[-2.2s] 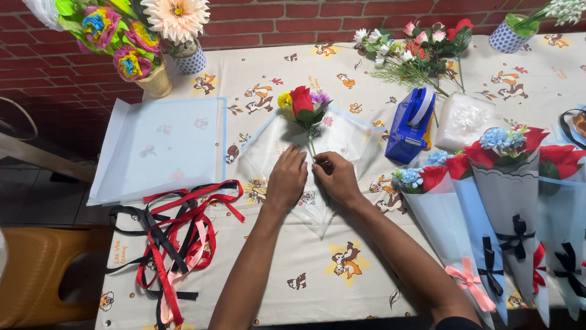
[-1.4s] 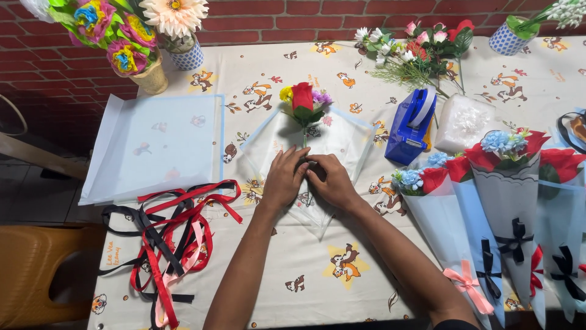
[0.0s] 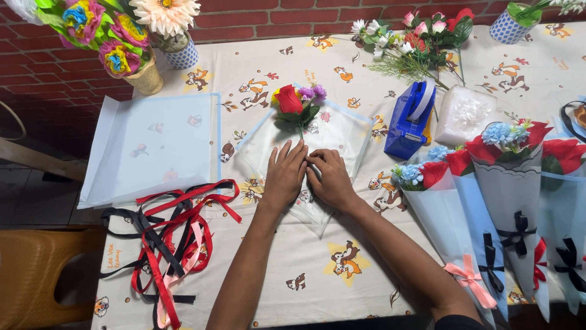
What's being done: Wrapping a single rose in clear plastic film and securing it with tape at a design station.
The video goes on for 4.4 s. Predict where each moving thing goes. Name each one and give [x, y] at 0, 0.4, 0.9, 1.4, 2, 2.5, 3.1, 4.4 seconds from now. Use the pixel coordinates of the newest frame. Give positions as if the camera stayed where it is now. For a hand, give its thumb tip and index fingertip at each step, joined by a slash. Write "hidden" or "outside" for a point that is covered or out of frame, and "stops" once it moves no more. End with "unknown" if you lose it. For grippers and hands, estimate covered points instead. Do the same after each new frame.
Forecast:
left hand: [307, 163]/[308, 148] [309, 159]/[308, 150] [312, 164]/[307, 153] [311, 164]/[306, 141] [315, 173]/[305, 139] [317, 177]/[306, 138] [318, 178]/[304, 138] unknown
right hand: [308, 169]/[305, 160] [308, 170]/[309, 162] [318, 166]/[315, 160] [315, 166]/[315, 164] [324, 162]/[321, 151] [330, 166]/[329, 159] [407, 112]/[407, 118] [409, 145]/[411, 148]

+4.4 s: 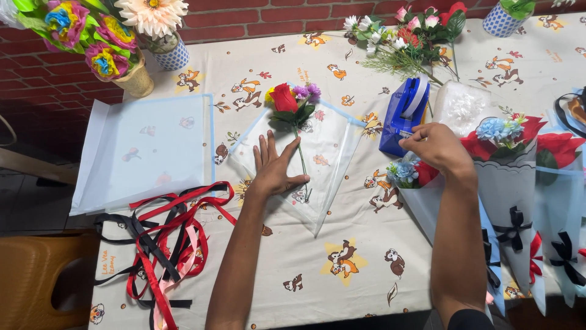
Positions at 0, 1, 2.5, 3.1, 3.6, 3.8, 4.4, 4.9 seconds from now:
right hand: [403, 142]/[406, 145] [351, 164]/[349, 162] [303, 154]/[305, 137] [306, 157]/[317, 146] [306, 155]/[316, 146] [307, 157]/[316, 147] [307, 158]/[318, 146] [307, 160]/[313, 154]

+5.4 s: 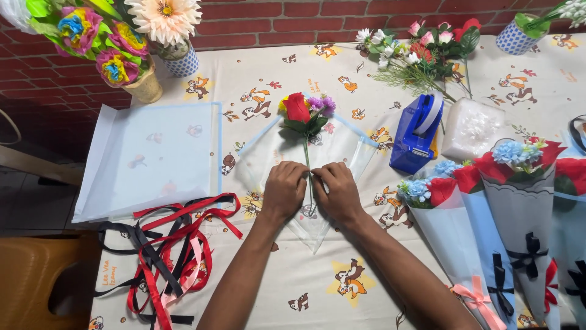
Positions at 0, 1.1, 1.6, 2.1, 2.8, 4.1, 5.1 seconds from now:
left hand: [303, 176]/[309, 172] [301, 175]/[305, 172] [302, 176]/[305, 175] [304, 176]/[305, 173] [307, 171]/[303, 174] [305, 174]/[303, 171] [302, 175]/[303, 161]

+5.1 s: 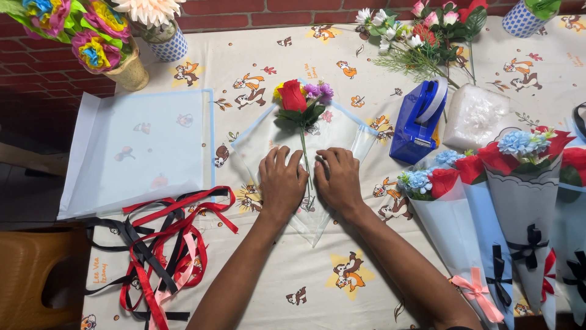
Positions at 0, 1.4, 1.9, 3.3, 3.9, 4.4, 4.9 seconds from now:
clear plastic wrapping film with blue border: [305, 157] [298, 149] [293, 147] [291, 143] stops
left hand: [300, 167]/[300, 152] [319, 219]/[314, 209] [314, 215]/[310, 205] [298, 206]/[292, 211] [298, 208]/[288, 213] [297, 211]/[287, 208] [298, 219]/[308, 192]
right hand: [318, 161]/[317, 155] [361, 144]/[352, 131] [350, 152]/[339, 142] [351, 107]/[349, 99] [353, 104]/[352, 99] stops

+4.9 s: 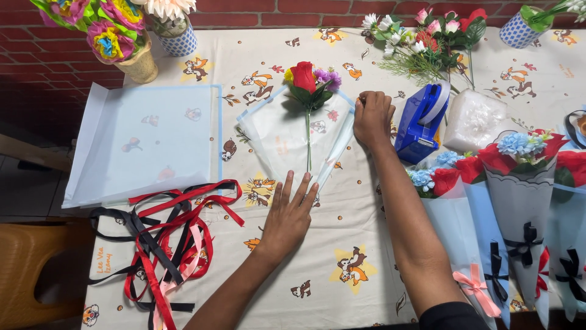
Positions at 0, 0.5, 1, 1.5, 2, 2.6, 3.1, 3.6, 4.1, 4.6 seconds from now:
left hand: [305, 213]/[316, 186] [305, 211]/[317, 186] [307, 211]/[317, 186] [305, 212]/[317, 187] [308, 226]/[306, 213] [305, 212]/[307, 201] [318, 205]/[324, 166] [314, 214]/[331, 156] [304, 216]/[330, 155] [306, 222]/[329, 155]
right hand: [359, 102]/[362, 98] [373, 112]/[369, 103] [320, 194]/[312, 170] [333, 128]/[346, 110] [334, 125]/[348, 108] [336, 125]/[348, 108] [336, 125]/[348, 109] [353, 117]/[370, 97] [367, 119]/[366, 117] [436, 131]/[443, 132]

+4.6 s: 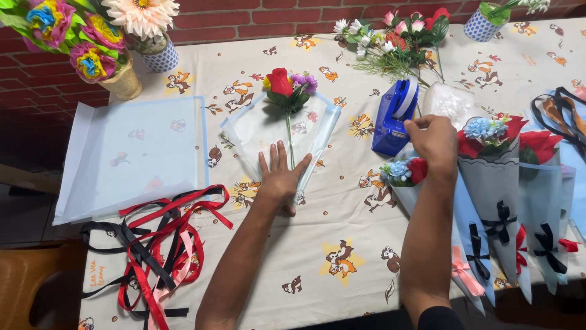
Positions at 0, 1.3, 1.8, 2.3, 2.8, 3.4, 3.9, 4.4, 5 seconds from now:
right hand: [408, 124]/[415, 125] [401, 141]/[402, 145] [402, 143]/[403, 139] [402, 140]/[403, 139] [340, 142]/[334, 121] [310, 144]/[311, 143] [313, 148]/[312, 146] [311, 150]/[309, 140] [311, 148]/[314, 121]

